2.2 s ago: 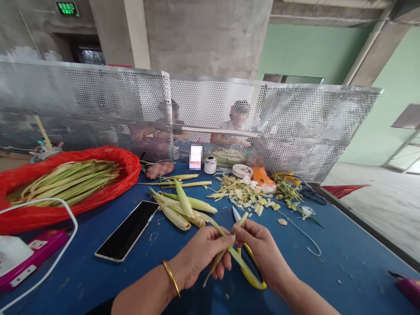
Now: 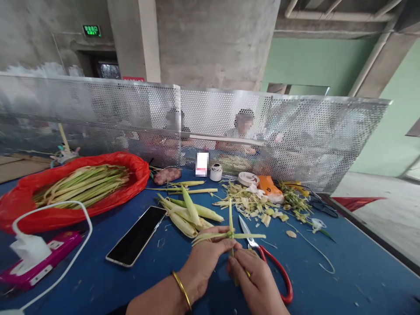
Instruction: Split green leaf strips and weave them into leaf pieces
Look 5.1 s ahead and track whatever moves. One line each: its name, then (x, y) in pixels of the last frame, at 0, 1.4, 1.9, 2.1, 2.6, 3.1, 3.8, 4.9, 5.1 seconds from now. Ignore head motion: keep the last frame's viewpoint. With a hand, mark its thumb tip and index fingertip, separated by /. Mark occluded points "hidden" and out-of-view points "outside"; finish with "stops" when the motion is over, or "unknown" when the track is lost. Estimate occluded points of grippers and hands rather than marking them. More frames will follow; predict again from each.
woven green leaf strip piece: (231, 234) (232, 242) (247, 276) (245, 273) (240, 255) (236, 235) (233, 238) (233, 244) (232, 239)
left hand: (237, 238)/(231, 227) (239, 243)/(237, 239) (256, 269)/(247, 289) (255, 272)/(244, 288) (247, 246)/(246, 260) (242, 242)/(239, 231) (238, 246)/(234, 233) (240, 242)/(232, 233) (235, 234)/(235, 234)
right hand: (230, 255)/(233, 277) (241, 258)/(244, 277) (239, 254)/(243, 260) (242, 250)/(247, 257) (257, 232)/(254, 231) (234, 248)/(231, 264) (233, 261)/(228, 270) (237, 265)/(236, 285) (234, 252)/(237, 274)

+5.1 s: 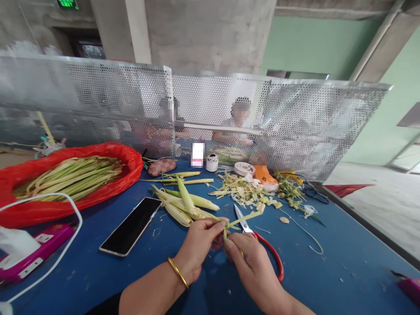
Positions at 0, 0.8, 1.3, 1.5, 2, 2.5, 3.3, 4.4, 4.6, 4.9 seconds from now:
woven green leaf strip piece: (226, 226) (232, 243) (240, 240) (242, 243) (230, 226) (226, 227) (237, 259) (229, 229) stops
left hand: (229, 221)/(229, 221) (240, 247)/(239, 251) (244, 248)/(245, 264) (242, 254)/(243, 276) (233, 221)/(236, 223) (230, 230)/(229, 221) (242, 257)/(241, 276) (234, 230)/(234, 222) (233, 225)/(231, 219) (237, 231)/(232, 221)
right hand: (228, 238)/(230, 258) (241, 220)/(241, 212) (238, 226)/(244, 239) (235, 228)/(242, 240) (238, 234)/(244, 247) (230, 246)/(233, 262) (237, 235)/(234, 235) (240, 245)/(228, 239) (237, 250)/(221, 240) (233, 252)/(220, 250)

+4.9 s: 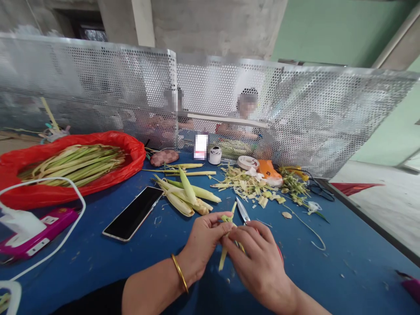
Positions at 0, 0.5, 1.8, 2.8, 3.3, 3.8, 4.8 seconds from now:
woven green leaf strip piece: (228, 221) (234, 225) (229, 220) (233, 220) (226, 216) (231, 221) (235, 231)
left hand: (238, 224)/(234, 214) (238, 225)/(240, 219) (234, 224)/(234, 216) (240, 225)/(238, 218) (226, 219)/(224, 210) (235, 223)/(237, 220) (229, 233)/(237, 241)
right hand: (234, 244)/(221, 242) (235, 223)/(236, 230) (239, 227)/(231, 230) (239, 223)/(242, 231) (236, 233)/(234, 230) (242, 215)/(240, 229) (236, 226)/(238, 221)

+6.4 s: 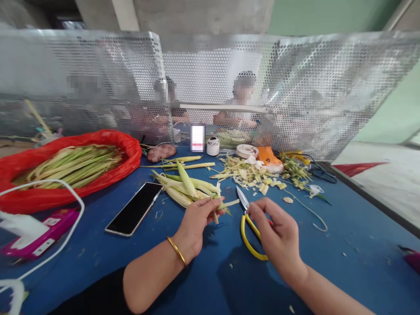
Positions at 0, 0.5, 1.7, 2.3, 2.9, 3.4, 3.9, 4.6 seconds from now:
woven green leaf strip piece: (219, 205) (228, 208) (226, 206) (235, 239) (237, 236) (232, 230) (239, 230) (222, 201)
left hand: (225, 199)/(225, 201) (238, 213)/(234, 218) (236, 209)/(231, 213) (247, 228)/(247, 241) (247, 230)/(240, 243) (239, 212)/(242, 230) (245, 223)/(248, 236) (233, 207)/(229, 198)
right hand: (250, 204)/(249, 217) (223, 218)/(222, 240) (231, 216)/(236, 231) (231, 213)/(239, 225) (239, 200)/(239, 209) (231, 210)/(235, 218) (238, 206)/(243, 215) (242, 200)/(243, 214)

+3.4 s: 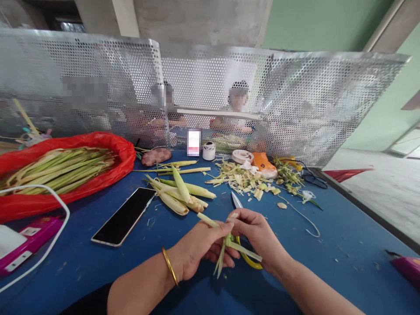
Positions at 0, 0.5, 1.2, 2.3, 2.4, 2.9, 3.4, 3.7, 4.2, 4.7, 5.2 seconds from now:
woven green leaf strip piece: (228, 239) (235, 239) (218, 208) (220, 216) (220, 218) (220, 218) (227, 235) (231, 239) (221, 220) (223, 216) (227, 224)
left hand: (234, 220)/(238, 238) (241, 232)/(244, 245) (228, 215)/(225, 205) (230, 222)/(229, 215) (231, 221)/(229, 218) (230, 218)/(229, 216) (242, 234)/(235, 246) (245, 240)/(239, 249) (227, 214)/(229, 213) (224, 212)/(231, 210) (229, 219)/(232, 217)
right hand: (227, 218)/(231, 226) (234, 214)/(239, 223) (237, 208)/(238, 221) (234, 225)/(231, 238) (234, 229)/(232, 244) (232, 220)/(235, 233) (230, 219)/(232, 229) (231, 219)/(233, 227) (236, 212)/(235, 228) (236, 212)/(232, 213) (230, 224)/(234, 233)

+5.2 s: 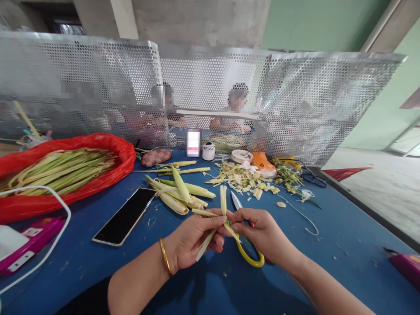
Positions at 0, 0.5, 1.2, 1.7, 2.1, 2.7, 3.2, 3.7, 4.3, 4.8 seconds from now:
woven green leaf strip piece: (226, 222) (225, 223) (226, 223) (226, 228) (228, 236) (223, 217) (221, 218) (226, 224) (228, 231) (226, 229)
left hand: (228, 218)/(231, 216) (229, 218)/(232, 218) (231, 222)/(232, 219) (237, 231)/(235, 235) (238, 238)/(236, 250) (223, 210)/(230, 214) (226, 220)/(228, 213) (230, 218)/(232, 222) (235, 224)/(232, 237) (228, 220)/(230, 237)
right hand: (229, 223)/(233, 231) (231, 220)/(226, 227) (233, 216)/(226, 219) (231, 219)/(231, 230) (227, 228)/(226, 233) (242, 214)/(242, 222) (225, 233)/(233, 254) (233, 210)/(233, 218) (243, 203)/(240, 203) (231, 231)/(228, 238)

